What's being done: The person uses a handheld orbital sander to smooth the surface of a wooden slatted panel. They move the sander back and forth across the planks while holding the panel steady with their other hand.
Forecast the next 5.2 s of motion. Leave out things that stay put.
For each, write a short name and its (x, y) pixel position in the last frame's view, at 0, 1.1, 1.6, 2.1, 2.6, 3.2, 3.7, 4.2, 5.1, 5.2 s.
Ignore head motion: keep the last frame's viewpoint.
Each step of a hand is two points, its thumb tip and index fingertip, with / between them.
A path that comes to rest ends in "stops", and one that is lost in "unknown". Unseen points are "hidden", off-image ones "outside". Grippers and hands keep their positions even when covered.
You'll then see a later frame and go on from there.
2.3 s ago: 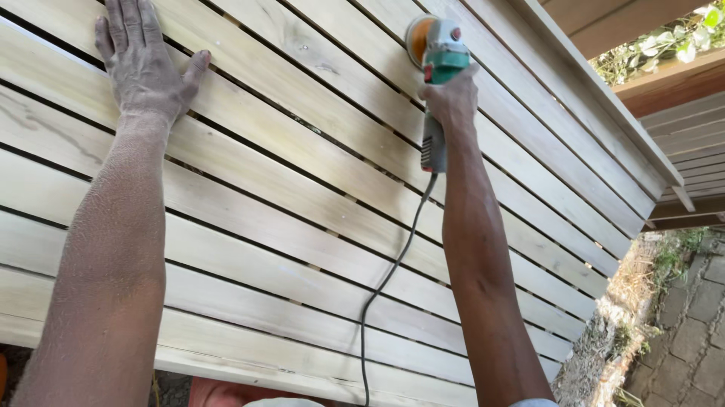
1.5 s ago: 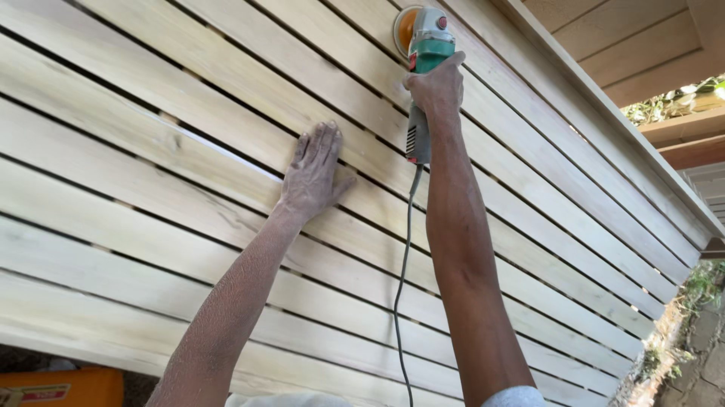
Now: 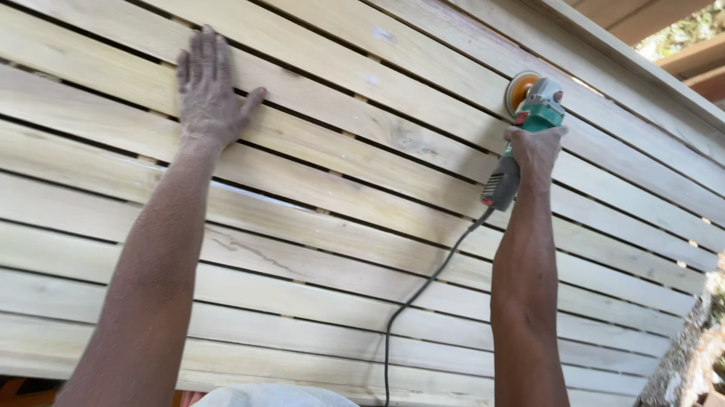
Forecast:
green and grey corded sander with orange disc: (532, 122) outside outside outside outside (252, 24) outside (52, 5) (63, 11) (86, 12)
left hand: (263, 92)/(216, 37) outside outside outside (214, 1)/(239, 14) (244, 27)/(262, 42) outside/(88, 8) (48, 11)/(86, 18) (59, 18)/(95, 24) (75, 18)/(111, 25)
right hand: (504, 135)/(552, 129) outside outside outside (212, 11)/outside (247, 30)/(284, 13) (63, 8)/outside (54, 15)/outside (75, 23)/outside (86, 24)/(120, 6)

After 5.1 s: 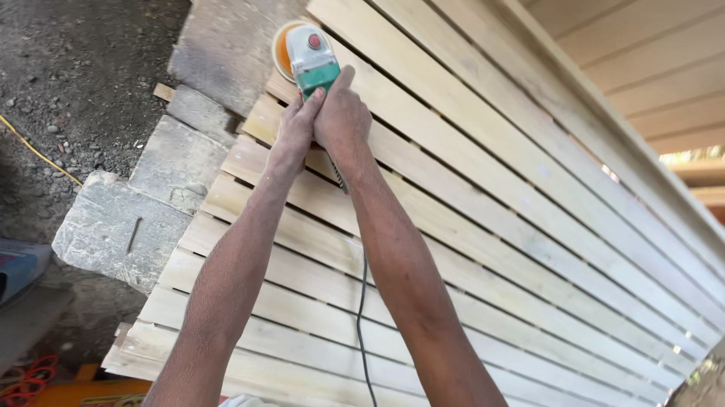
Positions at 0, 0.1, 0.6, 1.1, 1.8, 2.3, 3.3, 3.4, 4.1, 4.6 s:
green and grey corded sander with orange disc: (317, 81) (336, 86) (431, 147) (400, 140) (357, 120) (374, 117) (334, 66) (315, 75) (338, 74) (347, 105)
left hand: (323, 95)/(330, 91) (336, 98)/(344, 95) (436, 160)/(433, 152) (405, 152)/(401, 149) (363, 130)/(367, 131) (380, 128)/(376, 130) (337, 81)/(340, 87) (321, 77)/(332, 85) (337, 81)/(336, 80) (350, 113)/(356, 112)
right hand: (324, 94)/(355, 75) (333, 97)/(363, 85) (424, 157)/(455, 151) (399, 149)/(431, 139) (352, 127)/(384, 120) (367, 126)/(398, 119) (326, 80)/(366, 61) (312, 79)/(351, 62) (326, 83)/(362, 69) (346, 113)/(374, 104)

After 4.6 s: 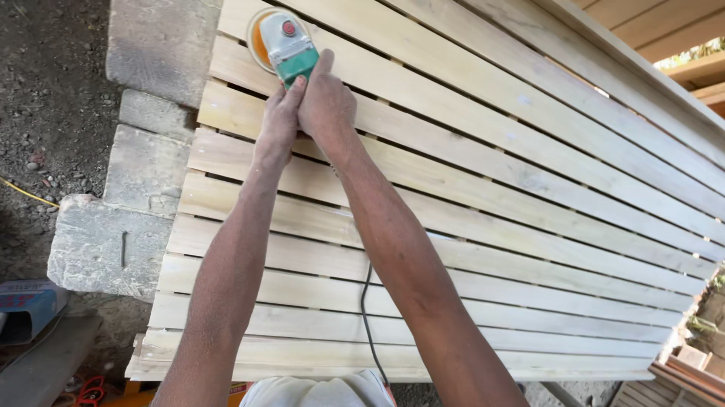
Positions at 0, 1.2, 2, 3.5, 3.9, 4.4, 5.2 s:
green and grey corded sander with orange disc: (297, 71) (330, 76) (452, 98) outside (371, 25) (488, 102) (573, 149)
left hand: (301, 80)/(311, 76) (333, 83)/(338, 85) (301, 58)/(263, 2) (251, 29)/outside (274, 19)/outside (303, 60)/(288, 25) (440, 142)/(422, 99)
right hand: (299, 80)/(326, 64) (323, 85)/(364, 67) (432, 120)/(477, 101) outside (359, 48)/(402, 13) (470, 122)/(516, 97) (552, 155)/(599, 149)

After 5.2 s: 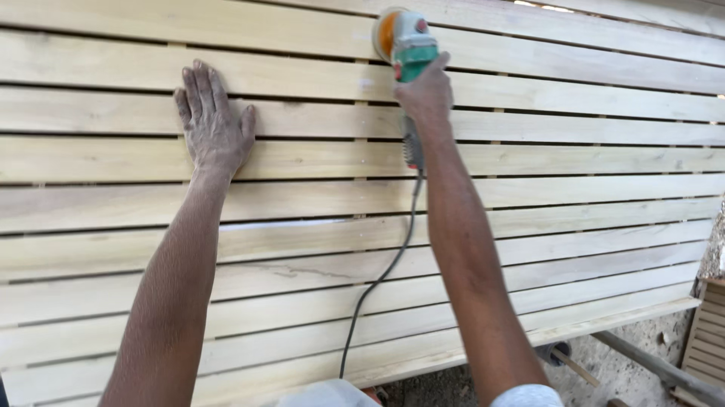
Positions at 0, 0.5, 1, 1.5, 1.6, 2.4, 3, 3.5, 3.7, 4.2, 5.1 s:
green and grey corded sander with orange disc: (413, 66) (403, 65) (467, 69) (448, 60) (422, 61) (364, 52) (483, 61) (558, 52) (538, 60) (439, 39) (469, 47)
left hand: (250, 108)/(205, 69) (255, 103)/(208, 65) (251, 102)/(205, 65) (254, 97)/(207, 59) (255, 99)/(209, 60) (263, 97)/(218, 58) (327, 92)/(282, 56) (374, 94)/(335, 56) (376, 90)/(333, 55) (376, 87)/(335, 52) (307, 91)/(253, 50)
right hand: (394, 81)/(443, 55) (383, 83)/(428, 55) (452, 86)/(497, 55) (433, 79)/(482, 51) (408, 77)/(455, 43) (358, 70)/(398, 39) (468, 82)/(508, 52) (533, 74)/(577, 49) (518, 79)/(562, 53) (431, 63)/(471, 24) (451, 71)/(502, 30)

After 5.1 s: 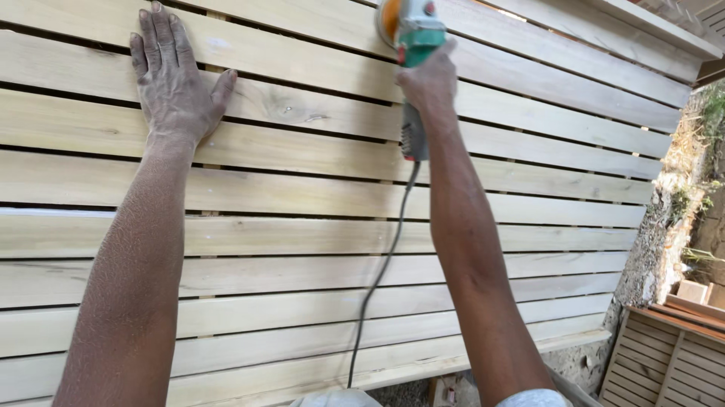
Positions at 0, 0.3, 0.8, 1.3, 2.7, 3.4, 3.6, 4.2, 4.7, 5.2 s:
green and grey corded sander with orange disc: (419, 54) (324, 22) (430, 67) (347, 47) (500, 100) (554, 118) (577, 121) (537, 103) (557, 118) (570, 124)
left hand: (234, 70)/(170, 11) (240, 67)/(178, 10) (243, 68)/(183, 11) (247, 64)/(187, 8) (413, 114)/(394, 74) (448, 118)/(426, 79) (456, 119)/(439, 78) (457, 121)/(438, 76) (468, 118)/(448, 76) (455, 121)/(447, 76)
right hand: (400, 76)/(453, 42) (316, 49)/(360, 9) (408, 87)/(452, 60) (339, 69)/(380, 37) (483, 117)/(527, 97) (535, 133)/(575, 116) (560, 137)/(602, 122) (518, 122)/(561, 100) (542, 129)/(580, 112) (550, 135)/(590, 124)

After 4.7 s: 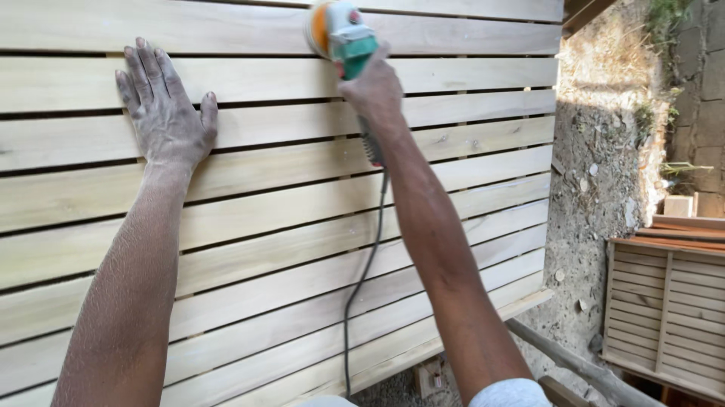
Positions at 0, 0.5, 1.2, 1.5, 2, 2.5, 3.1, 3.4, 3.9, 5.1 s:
green and grey corded sander with orange disc: (355, 58) (374, 61) (437, 75) (476, 74) (503, 53) (472, 55) (304, 43) (350, 45) (483, 169) (386, 312)
left hand: (209, 93)/(151, 45) (204, 100)/(158, 46) (220, 95)/(174, 49) unknown
right hand: (341, 76)/(382, 42) (354, 82)/(401, 53) (421, 95)/(459, 69) (462, 84)/(501, 59) (482, 70)/(523, 57) (455, 74)/(491, 55) (308, 74)/(326, 35) (348, 77)/(379, 33) (477, 168)/(484, 148) (386, 321)/(375, 295)

